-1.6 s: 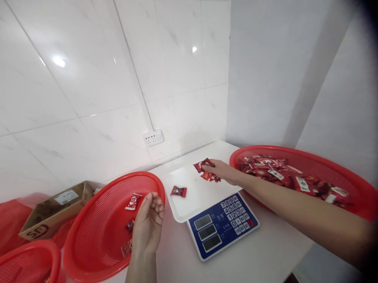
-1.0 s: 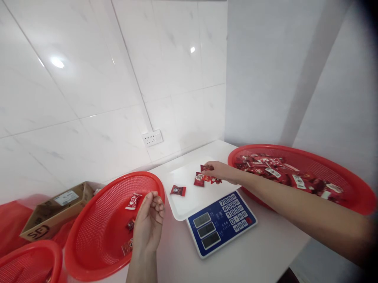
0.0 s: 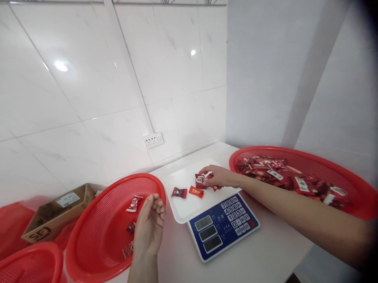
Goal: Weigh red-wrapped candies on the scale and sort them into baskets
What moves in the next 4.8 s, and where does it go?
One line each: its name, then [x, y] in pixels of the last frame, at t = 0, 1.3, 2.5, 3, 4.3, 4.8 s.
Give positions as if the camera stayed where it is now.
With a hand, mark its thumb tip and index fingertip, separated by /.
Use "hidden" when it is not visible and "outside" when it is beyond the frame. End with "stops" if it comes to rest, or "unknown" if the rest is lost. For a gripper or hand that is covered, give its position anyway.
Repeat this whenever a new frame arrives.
red candy with round white label: [213, 185] [194, 174] [199, 178] stops
dark red candy with round white label: [206, 177] [210, 188] stops
dark red candy with black-and-white picture: hidden hidden hidden hidden [216, 247] [214, 238]
left hand: [155, 195]/[156, 196] [154, 195]/[156, 196] [156, 198]/[159, 196] [156, 197]/[158, 195] [221, 255]/[220, 266] [216, 240]/[216, 250]
right hand: [203, 184]/[199, 175] [196, 181]/[188, 170] [280, 189]/[266, 181] [271, 188]/[260, 182] [220, 244]/[224, 246] [222, 237]/[231, 247]

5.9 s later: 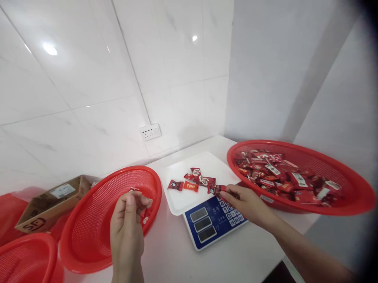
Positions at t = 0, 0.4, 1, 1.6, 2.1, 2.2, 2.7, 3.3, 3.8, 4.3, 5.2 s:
dark red candy with black-and-white picture: [216, 189] [198, 192] [198, 192] [198, 192] [198, 192] [198, 192] [198, 192] [198, 188] [199, 188] [198, 188] hidden
left hand: [131, 195]/[139, 197] [130, 196]/[143, 195] [130, 199]/[144, 199] [134, 199]/[146, 200] [138, 199]/[150, 200] [138, 199]/[151, 200] [139, 199]/[150, 200] [138, 199]/[151, 200] [141, 199]/[152, 199] [142, 198]/[152, 199] [142, 199]/[153, 195]
right hand: [219, 191]/[230, 202] [212, 185]/[205, 178] [180, 199]/[174, 187] [216, 185]/[209, 180] [235, 212]/[228, 209] [233, 211]/[227, 208] [206, 209]/[199, 199] [206, 195]/[202, 186] [209, 186]/[206, 178] [206, 191]/[202, 182] [186, 195]/[182, 182]

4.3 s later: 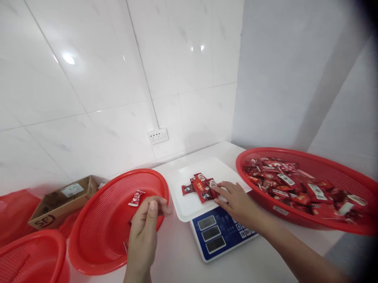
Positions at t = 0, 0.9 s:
right hand: [215, 198]/[211, 189] [194, 201]/[190, 188]

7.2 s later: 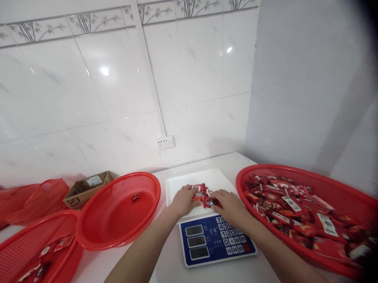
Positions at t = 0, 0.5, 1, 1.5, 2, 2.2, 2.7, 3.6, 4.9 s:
orange-red candy with yellow lettering: [198, 199] [192, 196] [197, 202] [177, 193] [132, 206] stops
red candy with round white label: hidden hidden [200, 191] [182, 190] [159, 195] [151, 197] [131, 202] stops
red candy with round white label: [200, 189] [200, 189] [200, 189] [200, 189] [200, 189] [200, 189] [199, 188] [171, 208] [142, 212]
dark red candy with round white label: [212, 195] [210, 196] [209, 194] [178, 191] hidden hidden hidden hidden hidden
dark red candy with black-and-white picture: [209, 202] [207, 199] [206, 196] [179, 188] [127, 216] stops
left hand: [202, 202]/[199, 191] [199, 191]/[198, 189] [193, 182]/[204, 190] [177, 181]/[179, 185] [132, 184]/[131, 184] [152, 185]/[151, 182] [203, 188]/[202, 184] [171, 211]/[170, 207] [172, 196]/[171, 190]
right hand: [214, 204]/[210, 199] [215, 203]/[207, 198] [206, 195]/[207, 191] [206, 199]/[203, 192] [206, 201]/[203, 195] [208, 198]/[206, 194] [224, 206]/[221, 200] [206, 222]/[200, 212] [281, 221]/[272, 201]

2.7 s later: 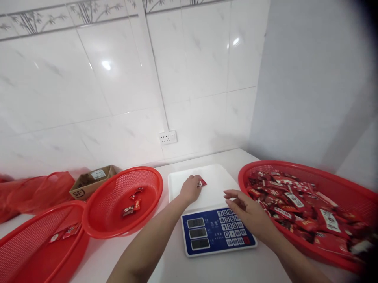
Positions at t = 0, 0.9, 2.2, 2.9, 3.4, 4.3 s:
red candy with round white label: [201, 182] [174, 200] [145, 204] stops
gold-edged candy with white circle: hidden hidden hidden [300, 207] [270, 196] [190, 199]
orange-red candy with yellow lettering: hidden hidden hidden [293, 187] [268, 177] [205, 178]
left hand: [205, 182]/[204, 179] [173, 203]/[172, 200] [175, 189]/[173, 184] [171, 190]/[171, 184] [175, 193]/[175, 187] [170, 192]/[172, 186]
right hand: [226, 200]/[223, 194] [208, 215]/[201, 205] [283, 216]/[274, 196] [289, 194]/[281, 188] [261, 181]/[255, 176] [199, 180]/[202, 181]

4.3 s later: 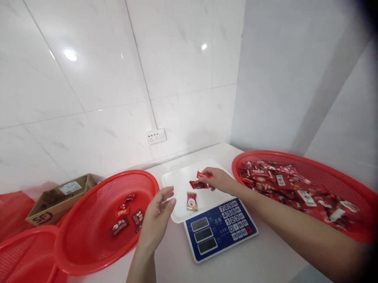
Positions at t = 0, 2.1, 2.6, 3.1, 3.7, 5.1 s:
orange-red candy with yellow lettering: [204, 175] [189, 182] stops
bunch of red-wrapped candies: hidden hidden hidden [268, 195] [269, 190] [206, 219]
left hand: [173, 197]/[173, 189] [173, 197]/[172, 189] [175, 196]/[172, 187] [177, 197]/[172, 188] [179, 199]/[175, 190] [189, 202]/[183, 203]
right hand: [199, 178]/[202, 179] [270, 197]/[261, 188] [267, 197]/[269, 201] [272, 200]/[261, 196] [261, 180]/[261, 181] [199, 213]/[203, 210]

